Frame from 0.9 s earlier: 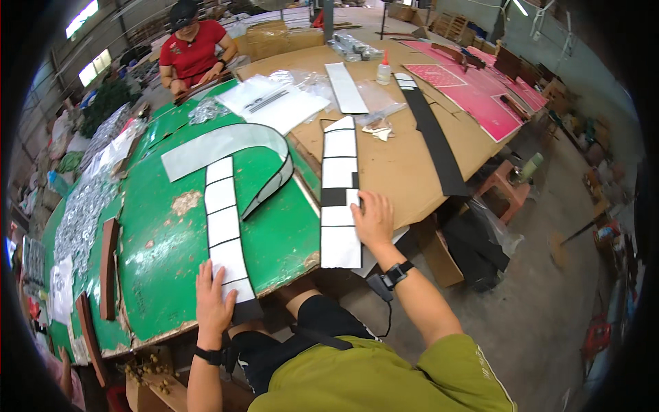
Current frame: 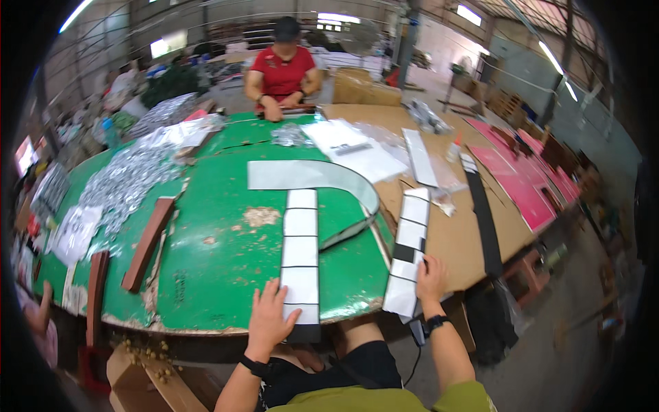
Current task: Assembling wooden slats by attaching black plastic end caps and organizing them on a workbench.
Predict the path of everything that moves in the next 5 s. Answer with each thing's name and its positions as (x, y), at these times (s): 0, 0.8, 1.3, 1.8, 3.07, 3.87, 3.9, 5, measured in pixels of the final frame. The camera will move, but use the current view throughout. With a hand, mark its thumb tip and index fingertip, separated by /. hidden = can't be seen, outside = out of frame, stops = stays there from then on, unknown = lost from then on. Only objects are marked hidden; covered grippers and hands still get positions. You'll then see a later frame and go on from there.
white segmented strip with black middle band: (343, 178) (343, 178) (343, 178) (343, 178) (343, 178) (344, 173) (345, 169) (344, 255)
long black strip with white tip: (483, 211) (483, 211) (483, 211) (481, 214) (420, 228) (424, 220) stops
left hand: (297, 311)/(283, 287) (289, 313)/(281, 291) (279, 311)/(272, 290) unknown
right hand: (420, 265)/(425, 258) (417, 261)/(420, 257) (435, 259)/(433, 255) (498, 267)/(495, 270) (428, 305)/(437, 289) (367, 228)/(374, 222) (378, 218)/(382, 208) (397, 322)/(397, 305)

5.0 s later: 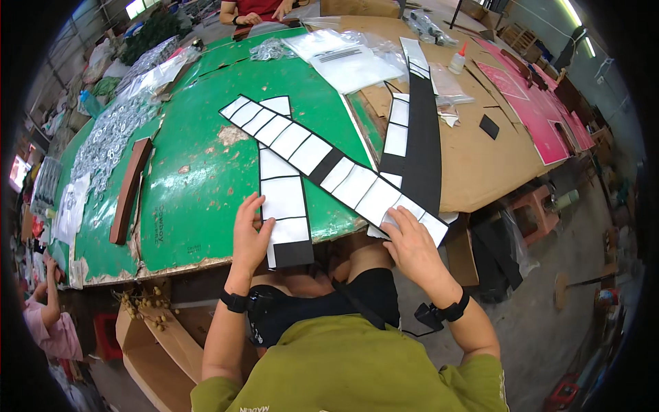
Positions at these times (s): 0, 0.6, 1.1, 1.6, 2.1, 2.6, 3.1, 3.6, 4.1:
white segmented strip with black end: (281, 185) (168, 167) (318, 167) (405, 170) (398, 161) (393, 158) stops
left hand: (270, 221)/(263, 198) (155, 220)/(145, 207) (332, 220)/(334, 195) (362, 228)/(371, 202) (331, 225)/(322, 200) (327, 238)/(316, 207) (312, 266)/(303, 227) (304, 253)/(306, 213) (292, 221)/(288, 205)
right hand: (388, 246)/(387, 226) (384, 224)/(391, 200) (374, 221)/(385, 202) (412, 197)/(427, 172) (423, 193)/(437, 174) (450, 201)/(456, 194) (446, 207)/(452, 197) (451, 296)/(455, 288) (486, 334)/(485, 327)

